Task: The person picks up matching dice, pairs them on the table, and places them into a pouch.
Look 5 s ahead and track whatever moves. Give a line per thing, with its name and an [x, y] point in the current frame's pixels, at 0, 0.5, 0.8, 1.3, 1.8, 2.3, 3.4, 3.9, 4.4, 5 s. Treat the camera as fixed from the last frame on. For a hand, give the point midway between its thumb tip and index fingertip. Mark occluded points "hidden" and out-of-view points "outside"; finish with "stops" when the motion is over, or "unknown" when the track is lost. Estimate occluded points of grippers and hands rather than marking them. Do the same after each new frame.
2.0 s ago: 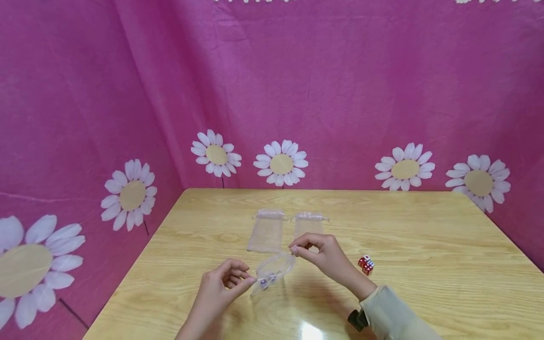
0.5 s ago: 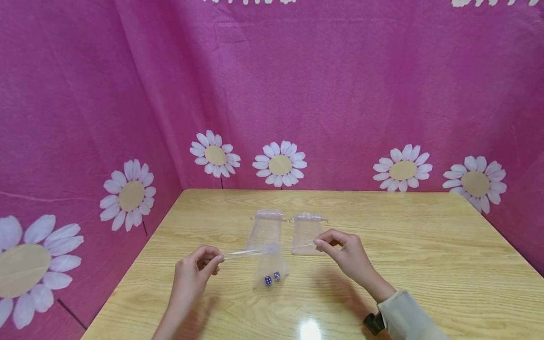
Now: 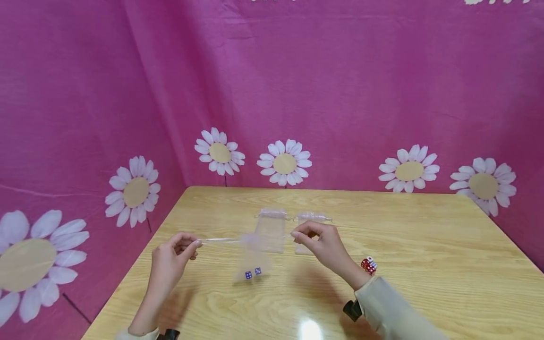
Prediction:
sheer pouch with blue dice: [252, 259] [219, 241] [216, 238] [221, 230] [225, 228] stops
left hand: [207, 237] [181, 217] [183, 209] [196, 202] [203, 206] [202, 209] [271, 222] [273, 238] stops
right hand: [295, 232] [259, 225] [254, 223] [258, 215] [262, 210] [266, 211] [295, 217] [302, 221] [330, 226] [364, 234]

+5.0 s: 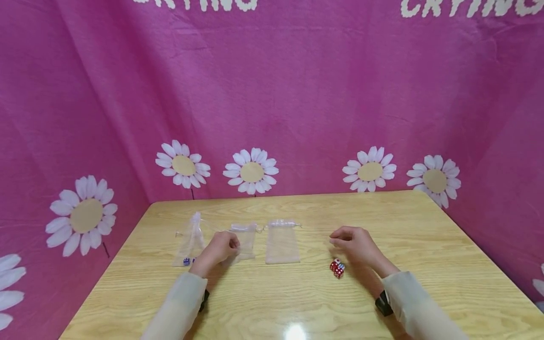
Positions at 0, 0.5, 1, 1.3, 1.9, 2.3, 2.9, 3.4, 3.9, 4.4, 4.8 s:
white die: [337, 262] [337, 262] [338, 261] [338, 260] [339, 259] [344, 248] [332, 253] [302, 259] [288, 262] [276, 273] [269, 289]
right hand: [331, 236] [335, 249] [336, 257] [336, 258] [339, 253] [344, 243] [333, 248] [306, 254] [291, 256] [277, 267] [269, 285]

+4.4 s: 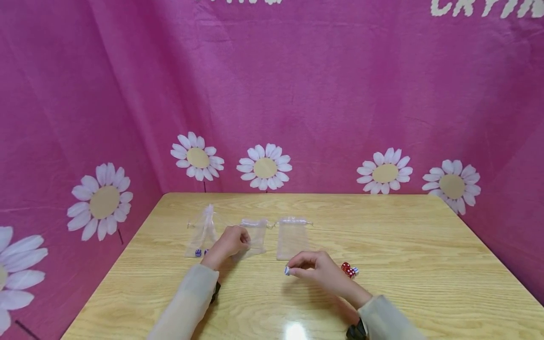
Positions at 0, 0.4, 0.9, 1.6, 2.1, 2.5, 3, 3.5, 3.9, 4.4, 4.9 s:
white die: [288, 270] [280, 286] [280, 297] stops
right hand: [290, 265] [281, 282] [281, 292] [286, 289] [311, 272] [337, 266] [354, 263] [356, 262] [354, 267] [354, 268] [356, 262]

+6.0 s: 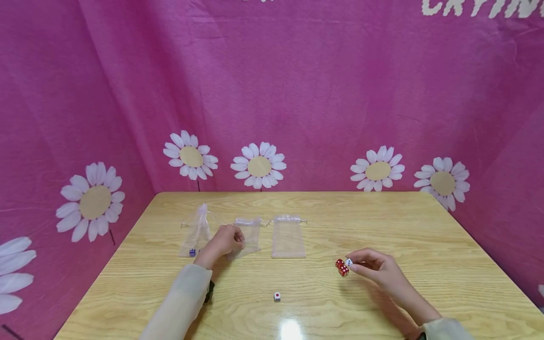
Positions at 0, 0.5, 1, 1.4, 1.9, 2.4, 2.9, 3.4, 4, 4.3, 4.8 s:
sheer drawstring pouch: [249, 235] [249, 235] [249, 235] [249, 235] [249, 238] [246, 237] [244, 230] [247, 234] [246, 223] [255, 222] [276, 232]
white die: [349, 263] [313, 270] [291, 287] [288, 294] stops
left hand: [248, 241] [248, 241] [248, 241] [248, 241] [246, 244] [242, 238] [242, 231] [245, 232] [244, 225] [251, 229] [268, 241]
right hand: [348, 257] [314, 262] [291, 282] [288, 291] [287, 289] [289, 281] [290, 274] [290, 265] [292, 268] [291, 265] [292, 250]

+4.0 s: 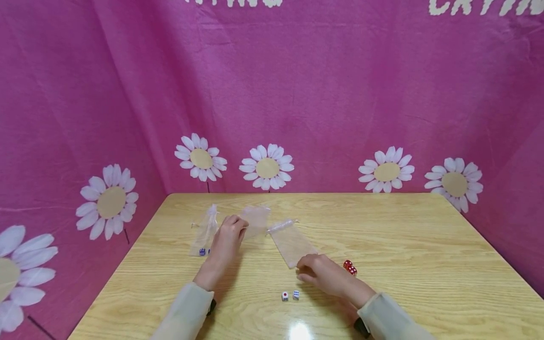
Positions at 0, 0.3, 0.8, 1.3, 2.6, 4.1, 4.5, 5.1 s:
sheer drawstring pouch: [254, 223] [263, 222] [284, 231] [287, 233] [270, 246] [262, 278] [264, 275] [270, 272]
left hand: [252, 225] [259, 228] [276, 240] [278, 245] [251, 229] [255, 268] [255, 266] [258, 262]
right hand: [299, 268] [298, 264] [300, 250] [300, 242] [284, 249] [278, 265] [284, 255] [300, 261]

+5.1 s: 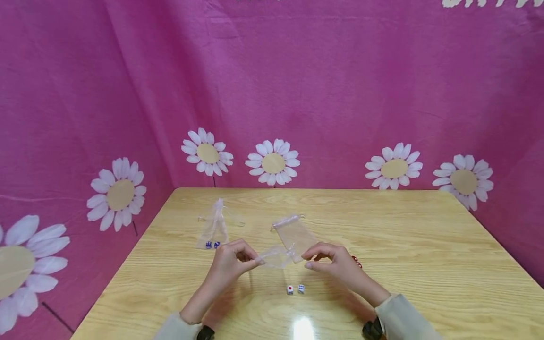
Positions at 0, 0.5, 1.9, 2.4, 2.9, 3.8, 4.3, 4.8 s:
white die: [301, 288] [301, 288] [316, 268] [307, 262] [294, 261] [272, 267] [266, 261] [265, 260]
left hand: [263, 257] [264, 257] [268, 257] [273, 258] [276, 259] [274, 262] [262, 255] [260, 253]
right hand: [305, 257] [302, 281] [317, 262] [309, 258] [296, 258] [295, 262] [308, 260] [295, 276]

